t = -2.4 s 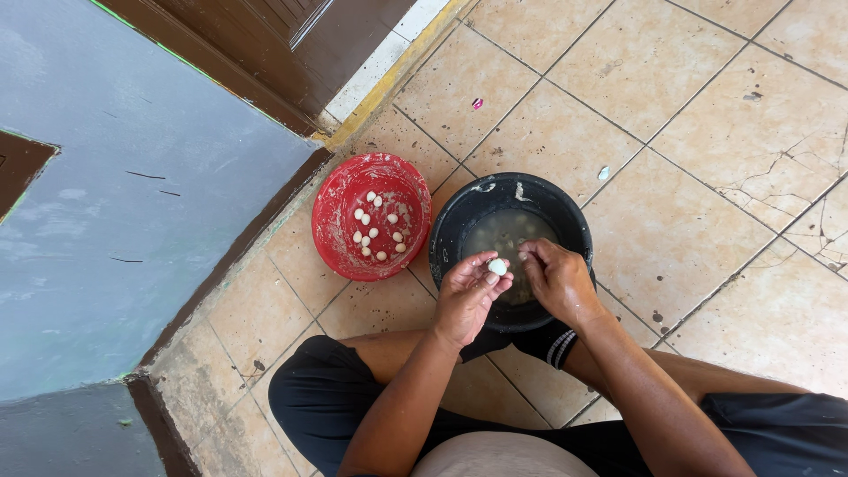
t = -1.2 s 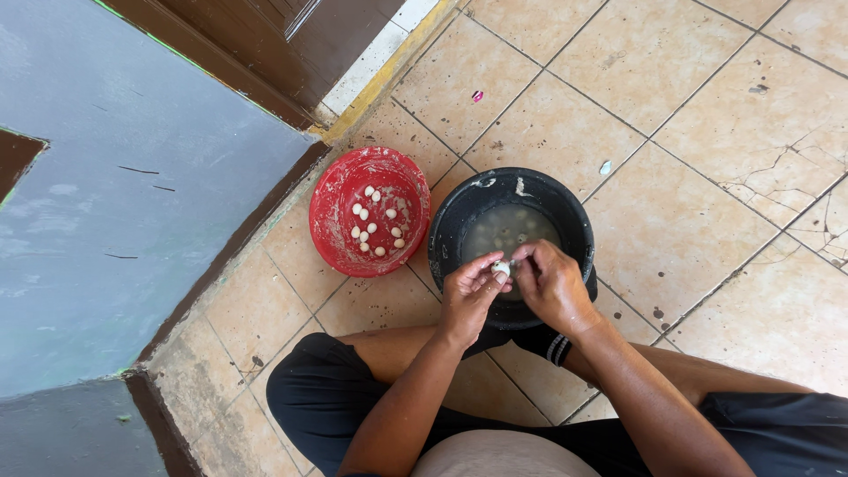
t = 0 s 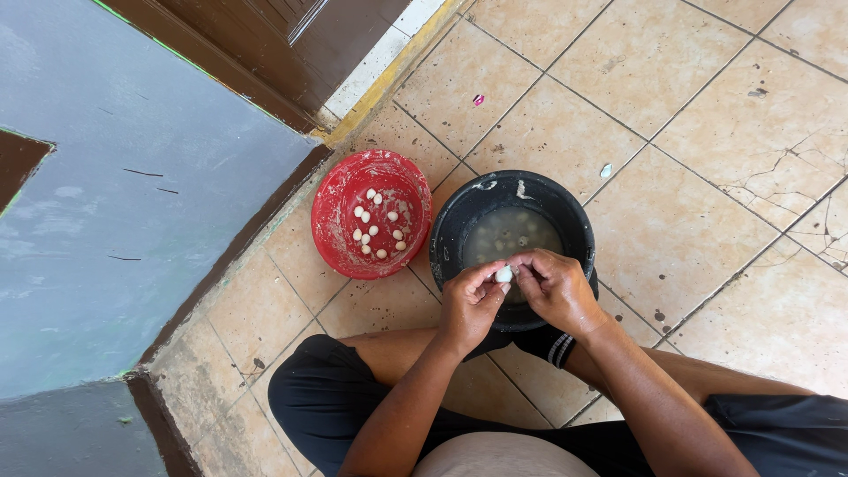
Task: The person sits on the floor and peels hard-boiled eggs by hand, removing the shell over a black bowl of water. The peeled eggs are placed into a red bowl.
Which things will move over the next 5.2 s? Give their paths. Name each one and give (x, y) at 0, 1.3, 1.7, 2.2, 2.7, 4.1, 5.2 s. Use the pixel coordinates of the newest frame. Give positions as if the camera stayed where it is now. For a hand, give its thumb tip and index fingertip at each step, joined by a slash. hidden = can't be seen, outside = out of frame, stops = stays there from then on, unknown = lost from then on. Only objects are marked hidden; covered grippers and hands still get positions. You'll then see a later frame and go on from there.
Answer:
small white peeled egg: (504, 274) (503, 270) (485, 265) (495, 269) (501, 273) (504, 273) (381, 223)
left hand: (506, 285)/(506, 262) (502, 282)/(504, 256) (478, 269)/(484, 256) (492, 271)/(488, 266) (502, 277)/(499, 268) (494, 277)/(501, 263) (423, 279)/(429, 265)
right hand: (518, 270)/(514, 262) (520, 273)/(516, 271) (527, 258)/(524, 252) (507, 275)/(507, 267) (514, 271)/(519, 268) (526, 259)/(520, 255) (529, 245)/(520, 232)

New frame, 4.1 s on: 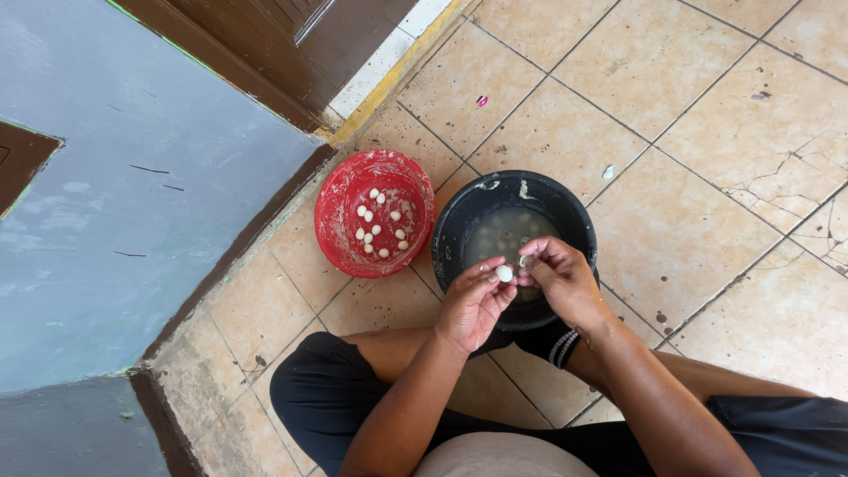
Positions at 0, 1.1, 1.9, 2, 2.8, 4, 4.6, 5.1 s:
small white peeled egg: (504, 273) (385, 219) stops
black plastic bowl: (514, 248) (514, 248) (514, 248) (514, 248) (514, 248) (514, 248) (525, 236) (527, 260)
left hand: (495, 276)/(501, 262) (424, 277)/(430, 264) (448, 262)/(456, 256) (453, 265)/(460, 258) (481, 311)/(487, 291) (499, 372)/(506, 349) (473, 323)/(476, 299) (482, 291)/(484, 275)
right hand: (527, 258)/(521, 254) (529, 246)/(520, 233) (511, 263)/(512, 248) (512, 275)/(508, 250) (526, 307)/(518, 291) (514, 314)/(509, 307) (530, 324)/(510, 299) (496, 340)/(494, 315)

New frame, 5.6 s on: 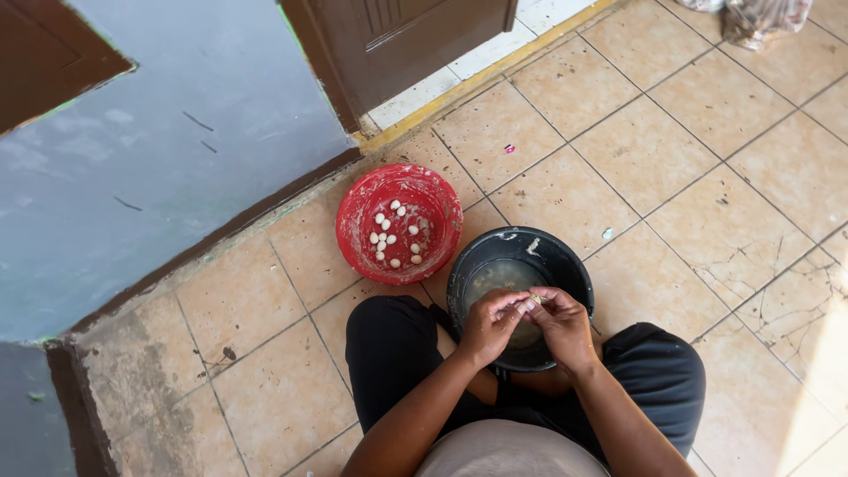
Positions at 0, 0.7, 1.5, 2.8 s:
small speckled egg: (534, 301) (507, 289) (520, 295) (517, 292)
left hand: (524, 307)/(528, 294) (511, 295)/(509, 276) (523, 305)/(523, 287) (516, 297)/(516, 283)

